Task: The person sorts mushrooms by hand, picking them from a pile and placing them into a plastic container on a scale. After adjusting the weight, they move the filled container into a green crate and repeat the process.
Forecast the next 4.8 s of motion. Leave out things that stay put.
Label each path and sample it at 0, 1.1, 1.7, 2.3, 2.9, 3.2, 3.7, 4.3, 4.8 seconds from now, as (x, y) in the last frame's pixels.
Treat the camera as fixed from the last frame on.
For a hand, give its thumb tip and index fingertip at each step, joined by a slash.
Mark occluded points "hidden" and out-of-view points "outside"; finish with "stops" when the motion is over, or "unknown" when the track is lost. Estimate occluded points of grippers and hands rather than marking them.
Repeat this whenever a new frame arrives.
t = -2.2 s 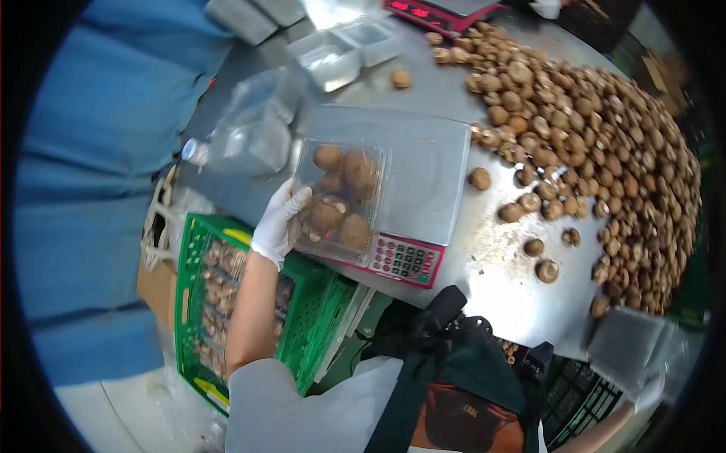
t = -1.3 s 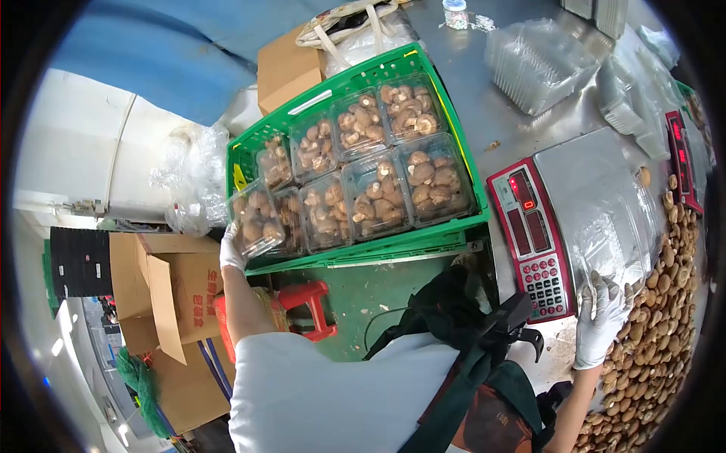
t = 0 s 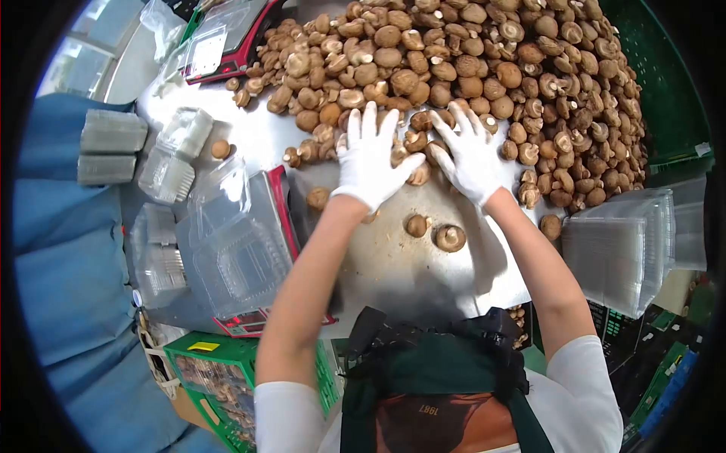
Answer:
handful of brown mushrooms: hidden hidden hidden hidden hidden hidden (523, 153) (477, 186) (439, 208)
brown mushroom: hidden (486, 124) (510, 153) (543, 297) hidden hidden hidden hidden hidden
left hand: (413, 160)/(388, 115) (382, 158)/(380, 142) (408, 100)/(424, 79) (534, 158)/(547, 142) (533, 158)/(547, 146) (518, 169)/(538, 152) (510, 143)/(521, 123) (463, 194)/(474, 159) (438, 268)/(392, 219)
right hand: (434, 152)/(436, 118) (414, 100)/(422, 107) (505, 148)/(500, 152) (545, 283)/(551, 288) (539, 192)/(569, 172) (538, 197)/(563, 171) (535, 185)/(554, 161) (471, 201)/(497, 159) (478, 200)/(491, 167)

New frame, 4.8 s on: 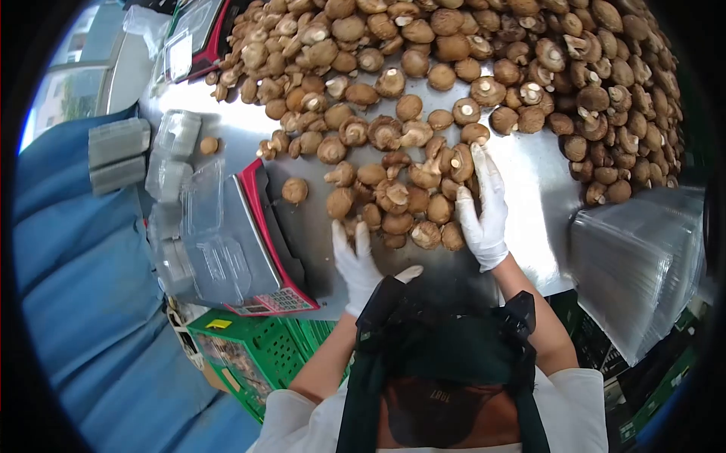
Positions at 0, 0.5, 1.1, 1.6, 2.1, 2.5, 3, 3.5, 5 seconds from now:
handful of brown mushrooms: (411, 204) (409, 207) (399, 194) (394, 184) (397, 199) (200, 253) (206, 264) (220, 261) (220, 261)
large brown mushroom: hidden hidden hidden hidden (410, 198) (182, 253) (194, 266) (217, 214) hidden
left hand: (417, 265)/(355, 219) (422, 244)/(366, 191) (409, 221)/(355, 165) (399, 216)/(349, 157) (397, 239)/(338, 170) (225, 282)/(147, 261) (223, 279)/(178, 254) (181, 290)/(150, 278) (180, 235)/(156, 232)
right hand: (461, 193)/(477, 152) (421, 208)/(459, 154) (393, 214)/(411, 160) (387, 211)/(412, 149) (381, 228)/(414, 157) (195, 297)/(153, 231) (194, 271)/(164, 255) (215, 210)/(206, 194) (233, 278)/(205, 264)

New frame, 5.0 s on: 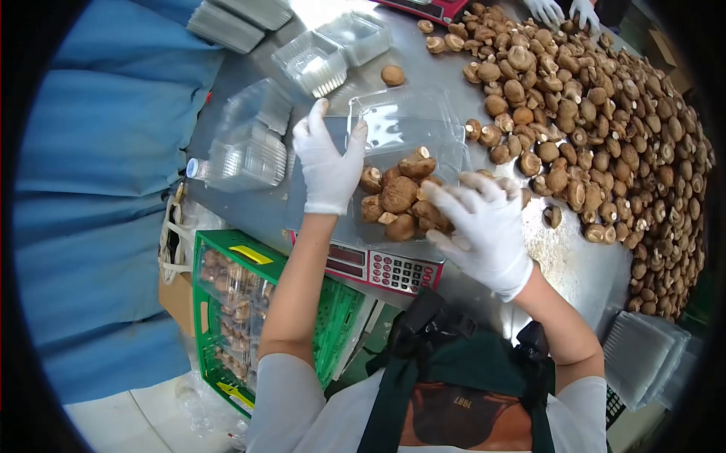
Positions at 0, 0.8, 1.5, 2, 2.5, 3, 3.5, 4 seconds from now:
clear plastic clamshell container: (408, 176) (406, 197) (401, 196) (331, 236) hidden hidden hidden hidden
clear plastic clamshell container: hidden hidden hidden hidden hidden (399, 179) (391, 160) (391, 160)
handful of brown mushrooms: (406, 196) (400, 198) (399, 197) (331, 236) hidden hidden hidden hidden
left hand: (364, 129)/(323, 100) (354, 245)/(345, 215) (342, 150)/(312, 107) (331, 220)/(316, 219) unknown
right hand: (447, 226)/(436, 189) (475, 235)/(473, 215) (668, 343)/(677, 340) (653, 379)/(658, 364) unknown

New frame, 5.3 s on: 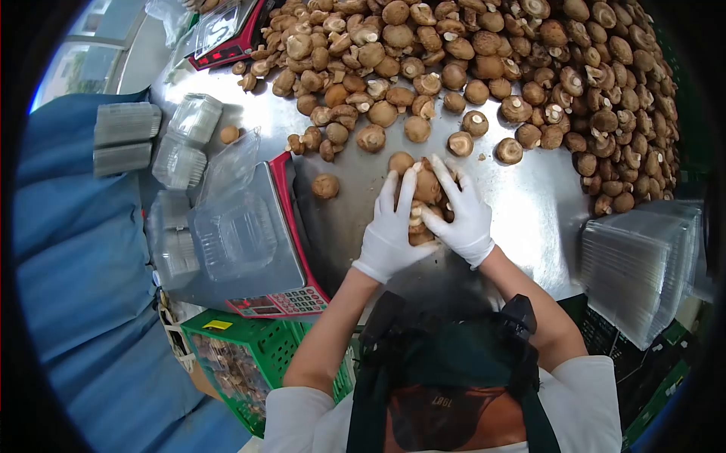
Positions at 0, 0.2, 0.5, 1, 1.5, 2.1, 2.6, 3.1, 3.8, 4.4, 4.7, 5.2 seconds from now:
handful of brown mushrooms: (425, 202) (427, 200) (417, 186) (208, 243) (229, 259) (224, 267) (250, 254) (245, 259) stops
large brown mushroom: (427, 186) (427, 187) (414, 166) (190, 232) (204, 244) (200, 249) (217, 241) (300, 239) hidden hidden hidden hidden
round brown mushroom: hidden hidden hidden hidden (388, 257) (388, 257) (388, 257) (388, 257) (390, 249) (204, 282) (211, 262) (216, 260)
brown mushroom: hidden hidden hidden hidden hidden hidden hidden hidden hidden (279, 222) (231, 226) (247, 221)
left hand: (436, 242)/(410, 173) (430, 234)/(413, 167) (417, 226)/(393, 147) (230, 265)/(173, 223) (228, 269)/(190, 237) (220, 269)/(183, 252) (237, 271)/(205, 243) (238, 272)/(218, 248) (388, 268)/(392, 234) (206, 293)/(189, 276) (212, 273)/(198, 259) (208, 274)/(182, 256)
right hand: (422, 214)/(436, 162) (420, 213)/(435, 164) (406, 202)/(422, 139) (201, 257)/(185, 209) (214, 258)/(211, 237) (203, 261)/(201, 239) (223, 256)/(214, 224) (310, 262)/(296, 225) (456, 226)/(444, 196) (286, 236)/(252, 211) (235, 238)/(213, 221) (240, 215)/(234, 203)

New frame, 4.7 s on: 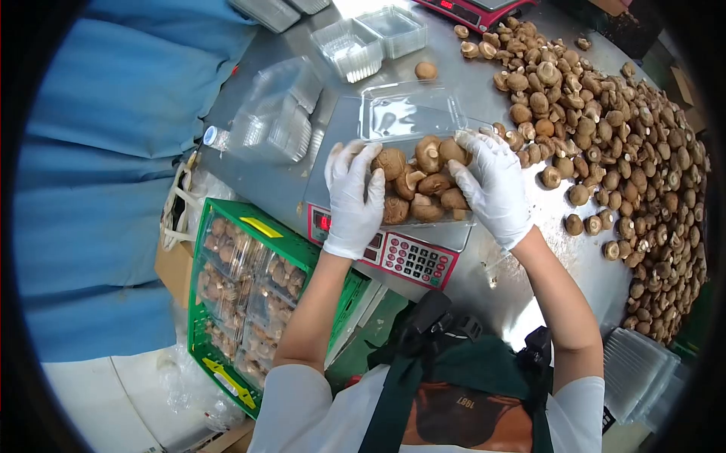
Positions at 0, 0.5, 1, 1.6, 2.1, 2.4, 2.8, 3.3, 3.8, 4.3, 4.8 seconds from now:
clear plastic clamshell container: (417, 161) (417, 161) (417, 161) (422, 163) (420, 161) (415, 169) (421, 190) (424, 186) (427, 160) stops
handful of brown mushrooms: (422, 187) (422, 187) (422, 187) (439, 190) (436, 192) (426, 188) (425, 189) (426, 186) (429, 180) (442, 177) (439, 181)
broken brown mushroom: hidden hidden hidden hidden hidden hidden hidden hidden hidden (450, 199) (461, 209)
left hand: (383, 174)/(378, 148) (383, 172)/(369, 130) (352, 126)/(335, 82) (438, 180)/(439, 143) (419, 139)/(410, 110) (356, 123)/(340, 113) (364, 213)/(357, 171) (370, 227)/(363, 204) (395, 161)/(396, 133) (419, 171)/(428, 141) (438, 194)/(458, 174)
right hand: (462, 166)/(463, 134) (490, 154)/(484, 139) (495, 204)/(495, 180) (462, 214)/(468, 168) (459, 216)/(468, 163) (505, 202)/(517, 160) (492, 214)/(491, 188) (484, 207)/(484, 203) (496, 198)/(485, 194) (492, 196)/(483, 178) (481, 216)/(477, 183)

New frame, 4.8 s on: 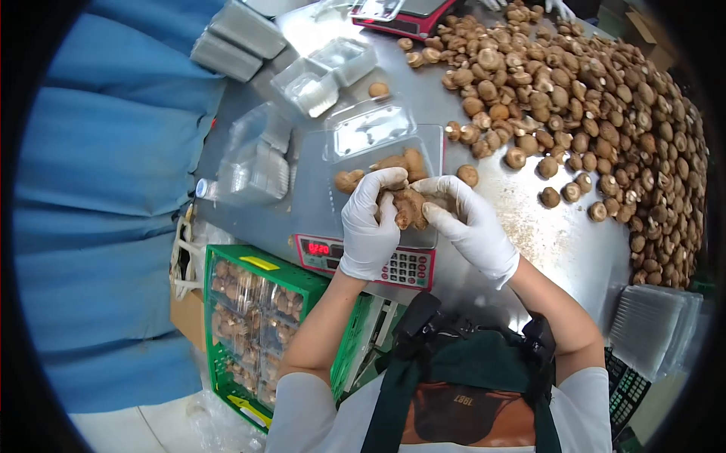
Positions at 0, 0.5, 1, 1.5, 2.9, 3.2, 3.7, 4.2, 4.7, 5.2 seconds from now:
clear plastic clamshell container: (380, 170) (380, 170) (380, 170) (380, 170) (380, 170) (394, 170) (407, 187) (269, 242) (282, 303) hidden
handful of brown mushrooms: (383, 181) (383, 181) (383, 181) (383, 181) (383, 181) (383, 181) (399, 189) (269, 242) (283, 303) hidden
broken brown mushroom: (410, 207) (574, 278) hidden hidden hidden hidden hidden hidden hidden hidden
small brown mushroom: (549, 197) (549, 197) (551, 201) (339, 178) (364, 190) (364, 190) (366, 181) hidden hidden hidden
brown mushroom: (571, 191) (571, 191) (571, 191) (548, 164) (419, 168) (419, 168) (424, 166) hidden hidden hidden
left hand: (389, 199)/(400, 177) (519, 190)/(529, 166) (555, 214)/(556, 191) (359, 185)/(337, 160) (295, 157)/(275, 149) (316, 141)/(326, 135) (358, 234)/(349, 218) (228, 269)/(231, 250) (247, 307)/(247, 310) (240, 239)/(205, 242)
right hand: (426, 209)/(417, 180) (569, 286)/(560, 273) (589, 279)/(586, 266) (544, 180)/(543, 156) (504, 199)/(497, 185) (485, 198)/(476, 183) (460, 209)/(458, 196) (399, 236)/(394, 224) (678, 255)/(688, 251) (669, 335)/(667, 335)

